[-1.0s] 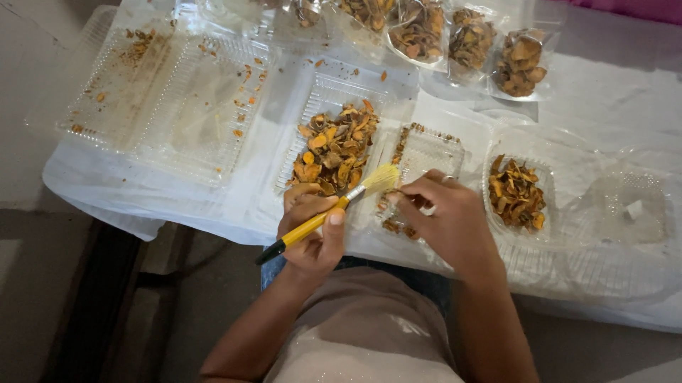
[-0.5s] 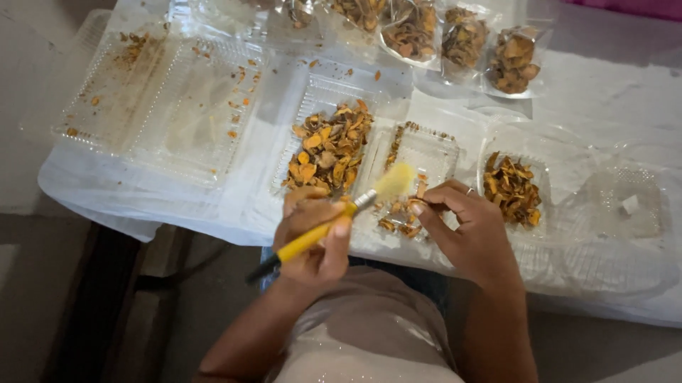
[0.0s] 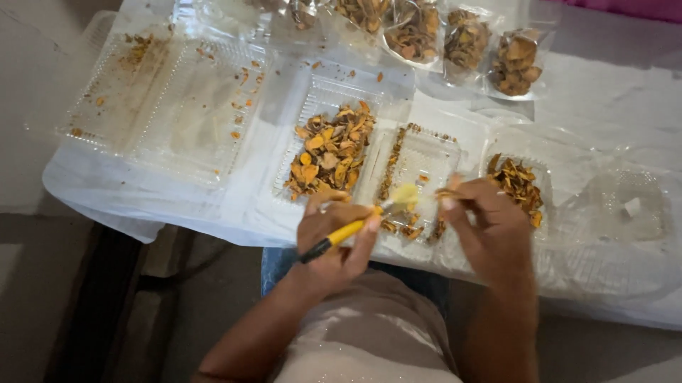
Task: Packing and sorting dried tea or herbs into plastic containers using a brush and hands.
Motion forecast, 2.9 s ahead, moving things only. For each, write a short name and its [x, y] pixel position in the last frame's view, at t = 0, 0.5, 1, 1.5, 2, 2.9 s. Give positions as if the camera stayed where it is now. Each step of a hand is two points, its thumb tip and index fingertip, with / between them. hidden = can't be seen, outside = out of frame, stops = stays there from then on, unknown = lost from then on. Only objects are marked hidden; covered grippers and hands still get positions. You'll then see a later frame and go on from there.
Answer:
yellow-handled paintbrush: [357, 226] [343, 224] stops
left hand: [376, 221]/[371, 218] [358, 220]/[351, 214] stops
right hand: [442, 201]/[448, 199] [530, 195]/[549, 203] [429, 236]/[454, 190] [438, 230]/[448, 214] [430, 222]/[428, 217] [445, 221]/[444, 223]

